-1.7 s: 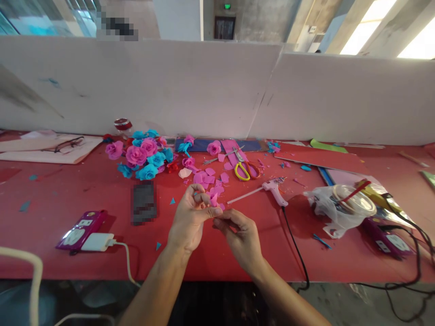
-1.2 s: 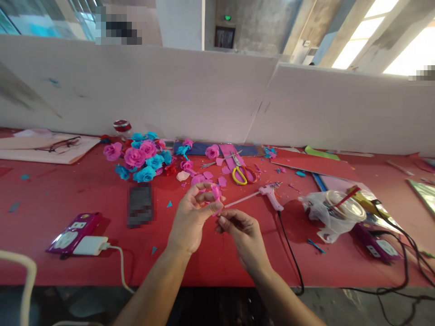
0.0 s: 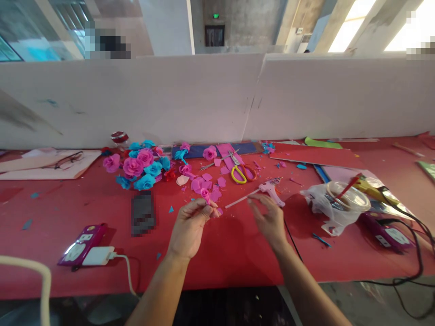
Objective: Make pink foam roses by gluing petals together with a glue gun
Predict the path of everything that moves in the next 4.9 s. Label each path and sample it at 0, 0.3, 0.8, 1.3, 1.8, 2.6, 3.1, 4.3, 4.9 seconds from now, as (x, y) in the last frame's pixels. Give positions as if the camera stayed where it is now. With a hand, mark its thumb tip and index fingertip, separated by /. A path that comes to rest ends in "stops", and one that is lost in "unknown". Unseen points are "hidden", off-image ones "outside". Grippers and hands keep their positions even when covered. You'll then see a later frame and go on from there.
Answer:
pink hot glue gun: (270, 189) (269, 188) (291, 184) (270, 206) (254, 206) (248, 204) stops
pink foam rosebud on wire stem: (207, 197) (211, 194) (209, 196) (213, 193) stops
right hand: (250, 203)/(248, 199) (268, 195)/(276, 191) (282, 191)/(282, 194) (264, 217)/(257, 221) (250, 214)/(242, 220) (245, 212)/(244, 227) (246, 214)/(248, 232) (244, 211)/(246, 227) (242, 212)/(242, 224)

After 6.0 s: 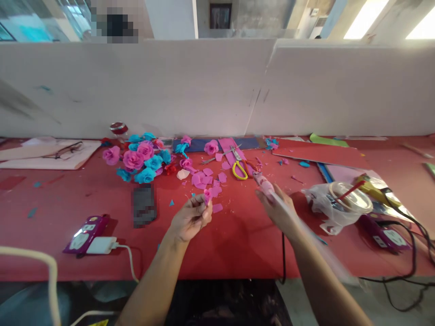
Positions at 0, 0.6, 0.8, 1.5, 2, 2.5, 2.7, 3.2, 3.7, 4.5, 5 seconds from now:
pink foam rosebud on wire stem: (207, 197) (164, 200) (132, 197) (140, 197) (165, 187) (183, 187) (188, 187) (182, 174) (178, 180) (184, 185) (208, 187)
pink foam petal: hidden hidden hidden hidden hidden (206, 171) (205, 168) (202, 179) (202, 176) (212, 193) (234, 197)
left hand: (209, 207)/(205, 207) (178, 210)/(179, 210) (168, 196)/(163, 197) (161, 209)/(160, 212) (175, 201)/(176, 202) (189, 200)/(189, 200) (192, 197)/(194, 197) (202, 181)/(196, 185) (198, 183)/(192, 187) (208, 195)/(207, 194) (210, 200)/(215, 205)
right hand: (258, 193)/(262, 195) (274, 190)/(272, 188) (259, 186)/(255, 184) (208, 175)/(209, 175) (211, 170)/(210, 171) (208, 169)/(213, 171) (208, 168)/(213, 170) (207, 178)/(209, 179) (208, 174)/(209, 177) (215, 198)/(217, 196) (239, 198)/(237, 200)

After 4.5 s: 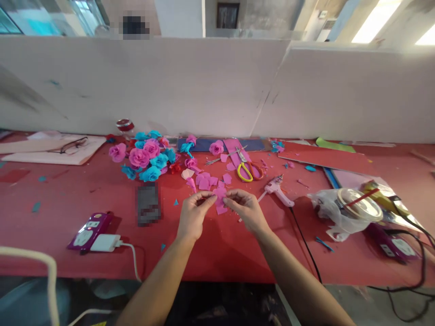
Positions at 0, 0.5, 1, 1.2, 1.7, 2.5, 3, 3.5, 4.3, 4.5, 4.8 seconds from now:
pink hot glue gun: (276, 187) (276, 187) (276, 187) (276, 187) (275, 187) (271, 229) (248, 235) (246, 234) (250, 229) (252, 229) (247, 235)
pink foam rosebud on wire stem: (192, 185) (217, 188) (220, 196) (219, 198) (208, 202) (209, 203) (210, 201) stops
pink foam petal: (220, 194) (242, 199) (238, 204) (236, 206) (227, 220) (222, 225) stops
left hand: (216, 197)/(214, 195) (219, 202)/(224, 206) (226, 210)/(228, 215) (225, 211)/(225, 214) (226, 220)/(220, 220) (218, 222)/(218, 226) (219, 222)/(218, 225) (220, 225)/(218, 223) stops
right hand: (224, 200)/(224, 198) (248, 201)/(245, 203) (244, 205)/(243, 207) (242, 206)/(241, 209) (276, 202)/(278, 194) (266, 240)/(264, 236) (246, 245)/(239, 234) (244, 242)/(237, 232) (247, 236)/(245, 231) (248, 236)/(243, 227) (246, 243)/(240, 232)

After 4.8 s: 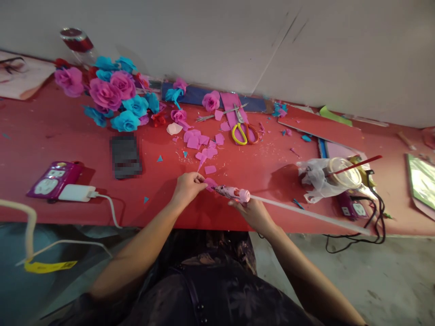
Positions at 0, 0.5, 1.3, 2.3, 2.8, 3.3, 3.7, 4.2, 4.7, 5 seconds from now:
pink hot glue gun: (233, 194) (233, 193) (253, 177) hidden hidden (270, 159) stops
pink foam rosebud on wire stem: (202, 160) (202, 160) (202, 162) hidden hidden (173, 116) (185, 135) (205, 158) (216, 168) (216, 164)
pink foam petal: (210, 183) (210, 184) (211, 183) (216, 141) (214, 146) (212, 151) (223, 145) (222, 163) (226, 172) (226, 169)
left hand: (206, 185)/(204, 183) (206, 185)/(204, 183) (207, 185)/(205, 183) (205, 167)/(211, 164) (197, 153)/(201, 151) (166, 132)/(182, 141) (180, 148)/(184, 151) (204, 181)/(205, 181) (210, 185)/(211, 180) (208, 180)/(210, 175)
right hand: (231, 200)/(226, 191) (229, 202)/(226, 194) (248, 183)/(246, 179) (210, 162)/(212, 160) unknown

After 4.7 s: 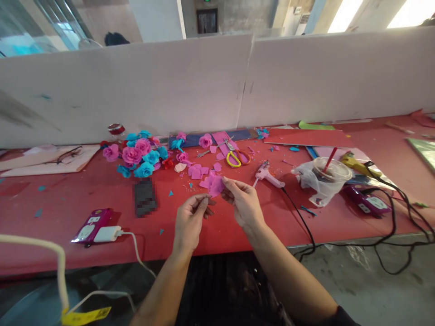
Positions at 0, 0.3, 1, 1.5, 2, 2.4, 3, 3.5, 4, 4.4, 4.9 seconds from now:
pink foam rosebud on wire stem: (211, 186) (210, 183) (212, 173) (218, 170) (225, 169) (226, 176) (224, 176) (225, 176) (228, 177) (233, 177) (243, 174)
pink foam petal: (217, 186) (216, 183) (217, 174) (223, 167) (229, 166) (228, 173) (226, 175) (228, 178) (230, 179) (235, 179) (246, 173)
left hand: (208, 199)/(210, 197) (206, 196)/(208, 193) (206, 190)/(205, 184) (208, 193)/(206, 181) (218, 184)/(216, 178) (218, 183)/(219, 181) (217, 184)/(218, 184) (218, 184)/(218, 183) (224, 184)/(222, 183) (223, 188)/(225, 185) (232, 189)/(236, 187)
right hand: (225, 179)/(222, 183) (225, 177)/(223, 180) (225, 168)/(223, 172) (222, 172)/(227, 166) (229, 170)/(234, 164) (233, 170)/(234, 170) (234, 171)/(234, 166) (227, 180)/(226, 175) (229, 181)/(230, 176) (231, 183)/(233, 176) (240, 180)/(237, 178)

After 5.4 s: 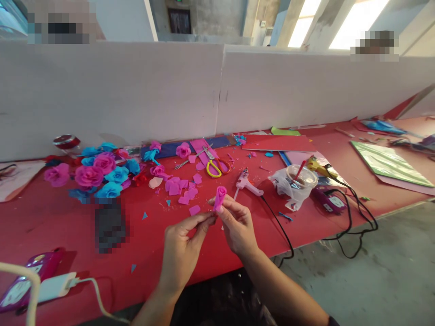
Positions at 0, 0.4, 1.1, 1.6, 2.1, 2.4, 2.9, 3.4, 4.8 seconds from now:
pink foam rosebud on wire stem: (220, 197) (220, 196) (202, 198) (171, 199) (148, 197) (154, 200) (154, 194) (157, 193) (164, 195)
left hand: (212, 222)/(215, 214) (216, 221)/(219, 212) (217, 218)/(220, 212) (171, 210)/(181, 205) (155, 208)/(160, 207) (161, 213)/(165, 211) (163, 202)/(170, 202) (166, 200)/(171, 202) (172, 200)/(173, 200)
right hand: (218, 209)/(214, 204) (219, 211)/(216, 206) (211, 209)/(204, 205) (177, 210)/(176, 212) (164, 215)/(163, 218) (166, 221)/(167, 227) (170, 213)/(169, 218) (178, 223)/(172, 223) (184, 227)/(180, 230)

